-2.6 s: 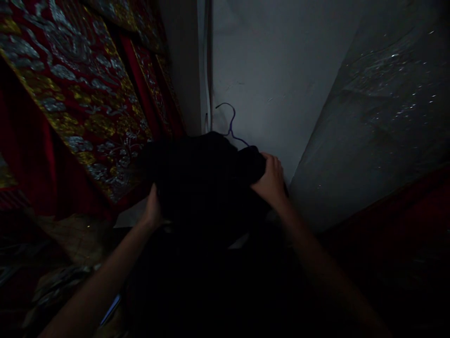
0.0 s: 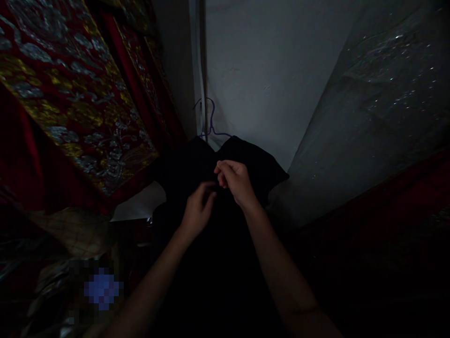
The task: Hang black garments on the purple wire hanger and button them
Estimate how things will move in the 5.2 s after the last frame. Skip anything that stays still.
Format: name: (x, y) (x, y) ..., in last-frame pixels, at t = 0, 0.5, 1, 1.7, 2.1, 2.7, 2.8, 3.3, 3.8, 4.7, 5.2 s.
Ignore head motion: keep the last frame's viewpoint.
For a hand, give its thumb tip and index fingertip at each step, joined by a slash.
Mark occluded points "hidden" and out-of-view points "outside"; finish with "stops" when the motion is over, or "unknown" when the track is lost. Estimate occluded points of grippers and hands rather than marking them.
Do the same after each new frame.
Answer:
black short-sleeved dress: (214, 225) (210, 227) (201, 242) (210, 265) (209, 249) (212, 242) (214, 241) (207, 242) (211, 247) (227, 230) (215, 229)
left hand: (216, 194)/(217, 187) (211, 150)/(212, 151) (159, 190)/(160, 194) (205, 194)/(208, 195) (201, 222)/(193, 228) (167, 174)/(164, 181) (169, 169)/(166, 175) (161, 175)/(156, 183) (165, 179)/(159, 185) (180, 150)/(184, 148) (166, 154)/(168, 157)
right hand: (217, 160)/(216, 171) (215, 166)/(214, 178) (216, 201)/(215, 211) (207, 212)/(206, 212) (217, 168)/(211, 165) (243, 166)/(250, 174) (242, 167)/(249, 176) (241, 172)/(248, 179) (242, 173)/(248, 181) unknown

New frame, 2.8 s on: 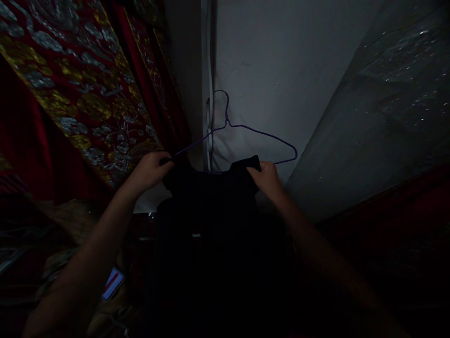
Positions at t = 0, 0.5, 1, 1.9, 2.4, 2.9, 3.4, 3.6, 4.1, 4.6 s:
black short-sleeved dress: (217, 239) (209, 240) (213, 245) (230, 229) (218, 227) (236, 226) (192, 246) (196, 239) (202, 218) (214, 228)
purple wire hanger: (228, 134) (225, 137) (225, 138) (214, 134) (213, 135) (213, 116) (168, 187) (177, 157) (194, 119) (209, 135)
left hand: (174, 165)/(171, 171) (165, 171)/(160, 179) (170, 176)/(163, 182) (186, 146)/(190, 145) (171, 151)/(172, 154) (183, 132)/(197, 137) (179, 191)/(179, 193) (172, 149)/(165, 134) (202, 195)/(207, 181) (211, 216)/(211, 209)

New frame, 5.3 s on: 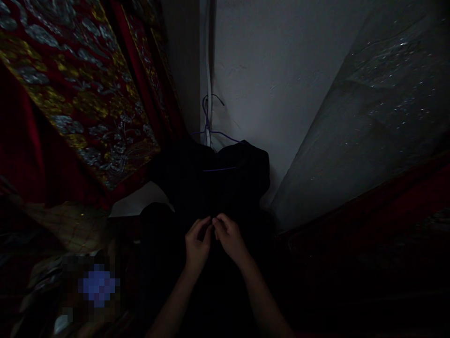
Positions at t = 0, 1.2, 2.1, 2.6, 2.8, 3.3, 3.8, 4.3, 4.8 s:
black short-sleeved dress: (214, 235) (212, 228) (203, 223) (198, 239) (199, 250) (205, 261) (203, 244) (199, 240) (212, 239)
purple wire hanger: (208, 137) (208, 137) (208, 137) (208, 137) (208, 137) (208, 137) (208, 137) (208, 137) (217, 136)
left hand: (210, 227)/(212, 220) (216, 183)/(216, 173) (159, 131)/(161, 134) (161, 195)/(160, 199) (164, 192)/(161, 193) (194, 195)/(197, 188) (180, 211)/(179, 215) (174, 202)/(166, 211) (180, 175)/(176, 176)
right hand: (214, 219)/(215, 227) (220, 158)/(221, 168) (215, 175)/(216, 184) (222, 198)/(220, 208) (220, 201)/(218, 208) (206, 203)/(202, 202) (222, 167)/(221, 171) (222, 159)/(219, 163) (235, 166)/(245, 176)

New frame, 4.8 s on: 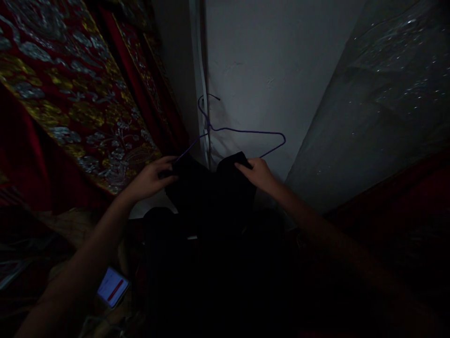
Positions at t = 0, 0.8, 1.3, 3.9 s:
black short-sleeved dress: (214, 239) (218, 222) (211, 223) (206, 226)
purple wire hanger: (212, 137) (202, 133) (201, 136) (189, 157)
left hand: (180, 177)/(177, 178) (170, 149)/(175, 144) (170, 151)/(172, 151) (183, 199)/(178, 194)
right hand: (235, 165)/(246, 175) (260, 134)/(257, 141) unknown

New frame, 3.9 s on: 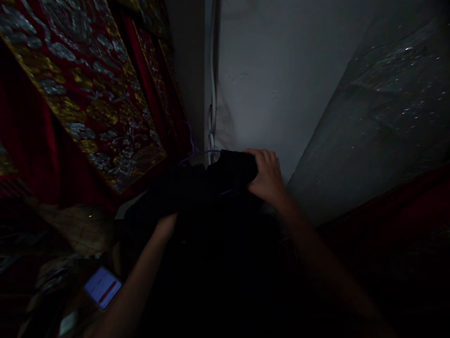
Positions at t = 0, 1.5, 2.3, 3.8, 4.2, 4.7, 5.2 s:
black short-sleeved dress: (207, 230) (202, 233) (215, 235) (199, 239) (207, 268) (216, 272) (216, 253)
purple wire hanger: (197, 160) (221, 143) stops
left hand: (186, 201)/(180, 196) (187, 232)/(187, 224) (216, 226)/(216, 229) (146, 185)/(148, 193) (181, 194)/(181, 194) (209, 201)/(209, 198) (204, 227)/(201, 229)
right hand: (248, 178)/(246, 153) (216, 212)/(216, 216) (217, 205)/(216, 215) (224, 207)/(224, 216) (224, 209)/(224, 219) (214, 216)/(209, 215) (218, 169)/(215, 170)

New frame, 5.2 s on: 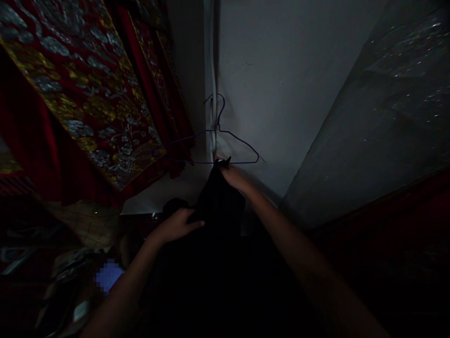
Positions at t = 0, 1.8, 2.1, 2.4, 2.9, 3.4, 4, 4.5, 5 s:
black short-sleeved dress: (218, 249) (229, 226) (228, 229) (234, 224) (211, 245) (168, 258) (203, 223) (219, 234) (221, 236)
purple wire hanger: (217, 138) (213, 137) (217, 137) (218, 129) (182, 161) (175, 193) (193, 125) (216, 135) (214, 137)
left hand: (205, 224)/(202, 225) (187, 137)/(186, 135) (180, 143)/(182, 146) (195, 140)/(198, 124) (203, 155)/(211, 155) (185, 199)/(180, 210) (164, 176)/(161, 164) (199, 209)/(201, 207) (211, 192)/(208, 190)

